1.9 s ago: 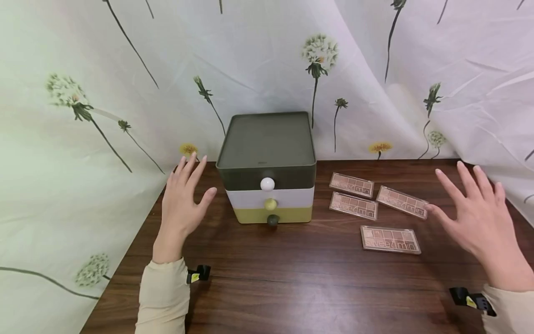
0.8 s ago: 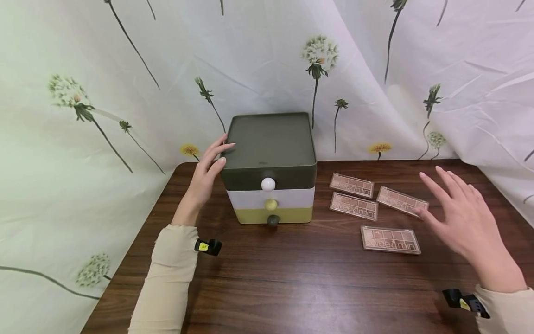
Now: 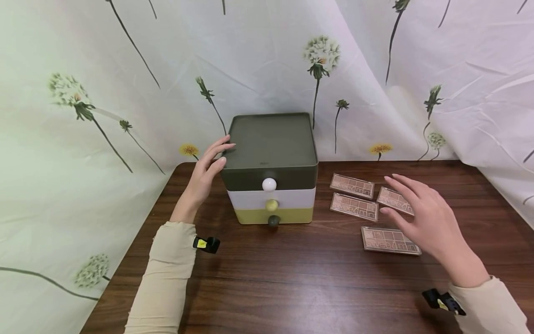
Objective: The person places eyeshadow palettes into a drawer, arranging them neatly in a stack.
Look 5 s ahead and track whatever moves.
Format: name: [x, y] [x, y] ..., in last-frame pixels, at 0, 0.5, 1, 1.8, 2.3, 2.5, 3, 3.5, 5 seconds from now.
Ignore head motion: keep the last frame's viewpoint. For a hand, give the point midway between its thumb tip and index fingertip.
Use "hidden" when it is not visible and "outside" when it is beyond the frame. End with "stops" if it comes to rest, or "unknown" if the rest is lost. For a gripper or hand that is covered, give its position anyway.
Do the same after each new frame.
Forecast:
dark green drawer with white knob: [269, 176] [269, 176] [269, 176] [269, 176] [269, 176] [269, 176] [269, 177] [269, 180] [267, 204]
right hand: [372, 193] [339, 194] [301, 196] [271, 193] [261, 189] [258, 188] [257, 186] [258, 189] [257, 218]

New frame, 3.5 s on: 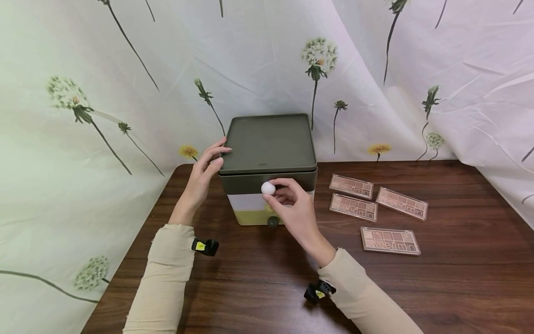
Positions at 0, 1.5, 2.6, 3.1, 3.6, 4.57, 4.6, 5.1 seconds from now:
dark green drawer with white knob: [268, 181] [266, 205] [267, 220] stops
right hand: [257, 190] [255, 219] [259, 235] [259, 237] [271, 244] [345, 246] [348, 246] [381, 246]

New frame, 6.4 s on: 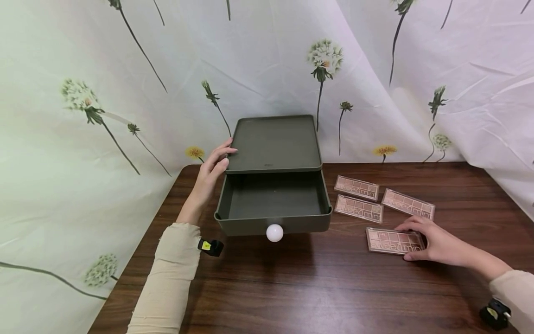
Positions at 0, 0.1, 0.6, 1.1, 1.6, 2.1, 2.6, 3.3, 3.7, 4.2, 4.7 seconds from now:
eyeshadow palette in clear case: [396, 242] [396, 241] [396, 240] [399, 234] [397, 225] [386, 205] [355, 188] [286, 191] [273, 197] [269, 203] [270, 206]
right hand: [387, 244] [387, 244] [387, 241] [391, 235] [393, 226] [380, 206] [350, 190] [280, 189] [263, 196] [264, 202] [264, 205]

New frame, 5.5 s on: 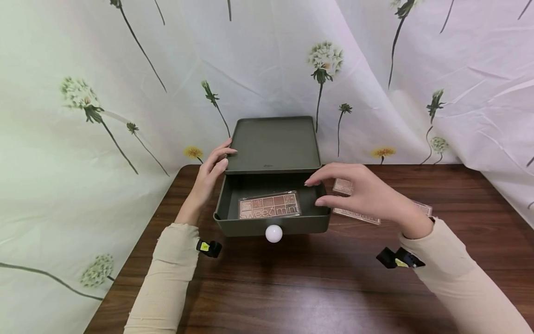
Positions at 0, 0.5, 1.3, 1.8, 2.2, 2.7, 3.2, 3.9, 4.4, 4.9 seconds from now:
eyeshadow palette in clear case: [357, 214] [357, 214] [357, 214] [357, 214] [357, 209] [358, 210] [360, 204] [369, 193] [366, 187] [355, 182]
right hand: [302, 195] [341, 190] [350, 201] [349, 208] [346, 210] [346, 212] [350, 205] [360, 197] [359, 192] [348, 187]

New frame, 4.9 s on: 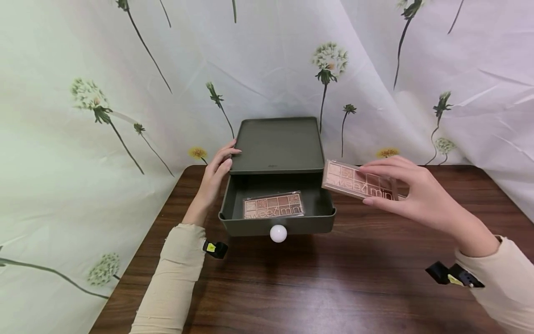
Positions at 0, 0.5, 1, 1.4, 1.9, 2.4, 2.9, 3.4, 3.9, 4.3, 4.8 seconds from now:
eyeshadow palette in clear case: [360, 183] [325, 184] [293, 190] [279, 194] [277, 203] stops
right hand: [352, 188] [318, 188] [285, 197] [271, 200] [270, 205] [270, 207] [272, 199] [308, 184] [352, 183] [375, 189] [396, 198]

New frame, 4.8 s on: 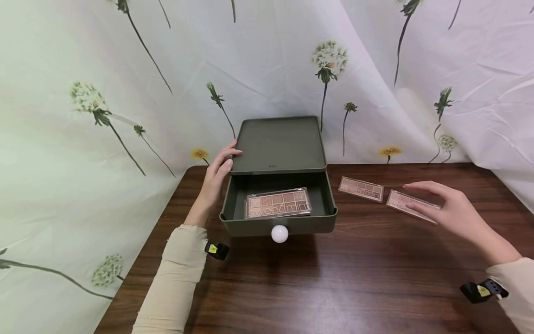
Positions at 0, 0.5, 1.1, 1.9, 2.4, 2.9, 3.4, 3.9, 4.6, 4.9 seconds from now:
eyeshadow palette in clear case: [412, 206] [412, 206] [412, 206] [411, 205] [409, 200] [407, 196] hidden [363, 189] [313, 185] [295, 186]
right hand: [397, 196] [406, 200] [397, 202] [395, 205] [396, 201] [395, 196] [380, 194] [348, 192] [297, 188] [279, 190]

